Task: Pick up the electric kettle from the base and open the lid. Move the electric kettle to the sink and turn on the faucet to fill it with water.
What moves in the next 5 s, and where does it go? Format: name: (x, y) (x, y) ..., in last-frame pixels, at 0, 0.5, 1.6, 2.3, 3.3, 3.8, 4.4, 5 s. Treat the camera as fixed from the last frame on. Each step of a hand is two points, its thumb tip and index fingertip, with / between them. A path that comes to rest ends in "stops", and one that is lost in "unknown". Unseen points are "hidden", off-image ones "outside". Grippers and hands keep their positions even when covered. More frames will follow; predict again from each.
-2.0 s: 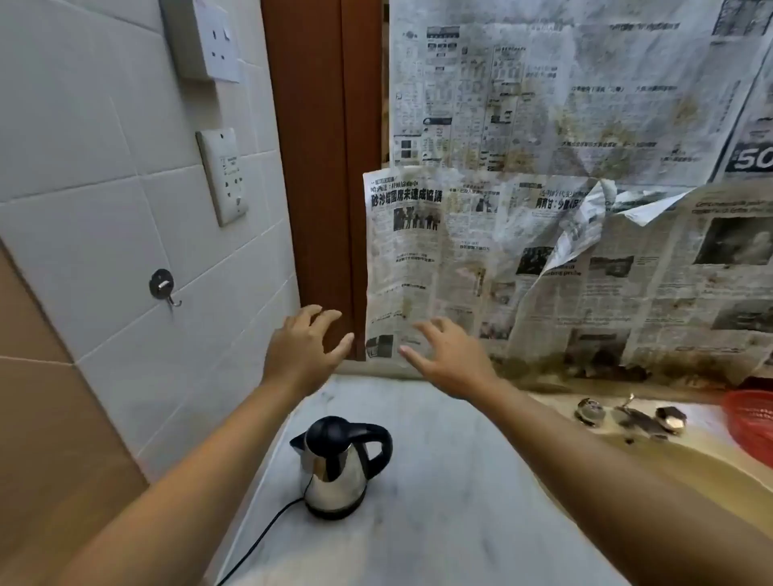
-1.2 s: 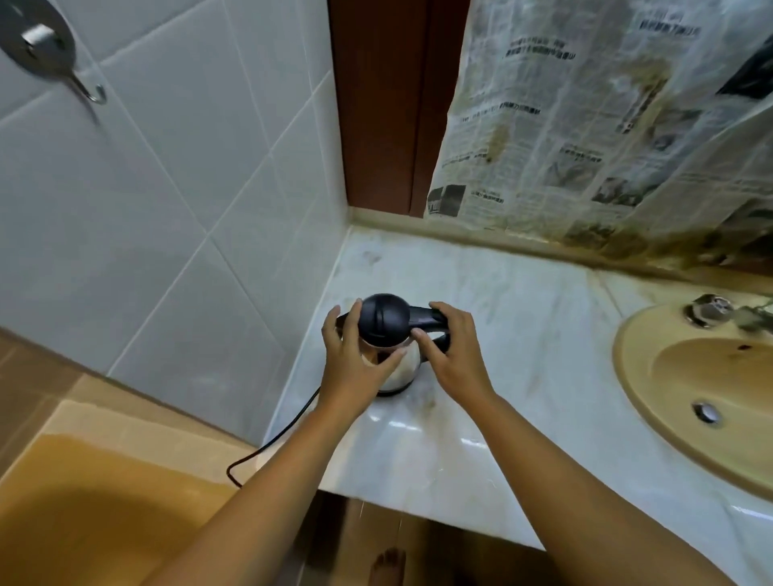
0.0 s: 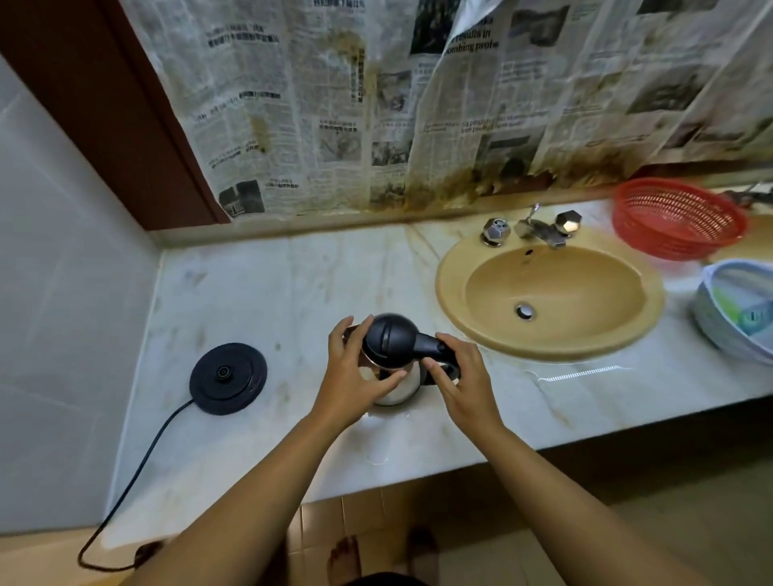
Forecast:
steel electric kettle with black lid and handle: (394, 358) (390, 358) (399, 356) (422, 346) (562, 286) (548, 281) (552, 281) (555, 283)
left hand: (404, 379)/(376, 318) (411, 375)/(359, 321) (409, 378)/(343, 321) (436, 366)/(394, 312) (578, 301)/(548, 268) (570, 288)/(527, 271) (568, 293)/(524, 275) (568, 298)/(524, 271)
right hand: (430, 363)/(437, 336) (396, 367)/(377, 337) (435, 384)/(480, 321) (470, 375)/(477, 350) (611, 309)/(616, 295) (594, 290)/(593, 277) (608, 220)/(603, 206) (565, 226)/(562, 214)

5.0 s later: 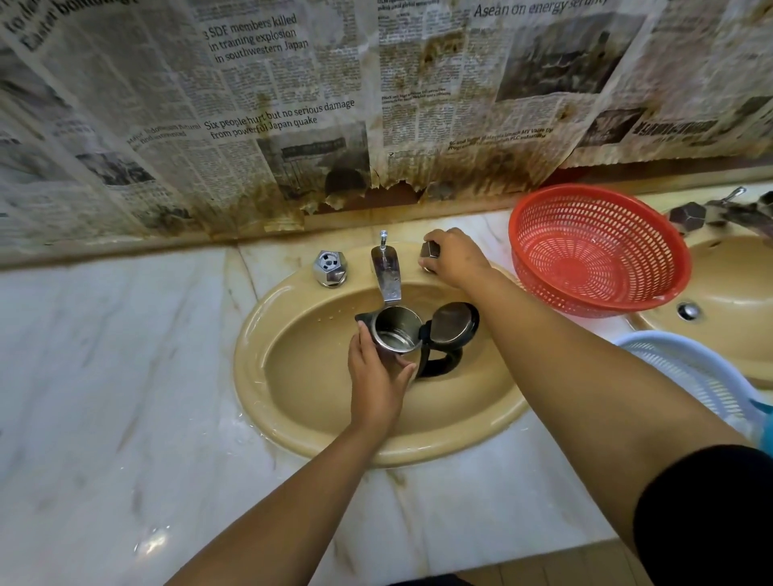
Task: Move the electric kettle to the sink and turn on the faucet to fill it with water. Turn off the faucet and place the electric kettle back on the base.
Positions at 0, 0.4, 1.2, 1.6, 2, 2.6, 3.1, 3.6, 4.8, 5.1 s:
right hand: (422, 264)/(428, 242) (418, 253)/(441, 232) (429, 261)/(419, 250) (429, 259)/(417, 250) (429, 259)/(416, 250) (433, 265)/(418, 249) (441, 271)/(421, 247) (443, 268)/(423, 238) (444, 344)/(442, 324) (440, 356)/(441, 333)

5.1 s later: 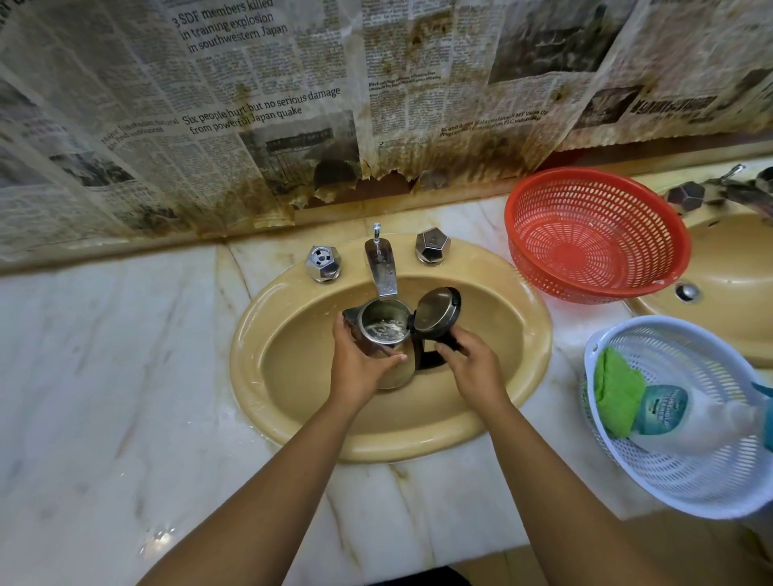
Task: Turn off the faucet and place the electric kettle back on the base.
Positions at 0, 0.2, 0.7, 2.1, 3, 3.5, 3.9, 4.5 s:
steel electric kettle with black lid and handle: (390, 341) (392, 346) (332, 361) outside outside outside outside outside
left hand: (408, 363)/(350, 315) (406, 371)/(354, 321) (349, 385)/(276, 315) outside outside outside outside outside
right hand: (439, 349)/(439, 326) (441, 359)/(443, 335) (396, 376)/(398, 347) outside outside outside (18, 500)/(14, 468) outside

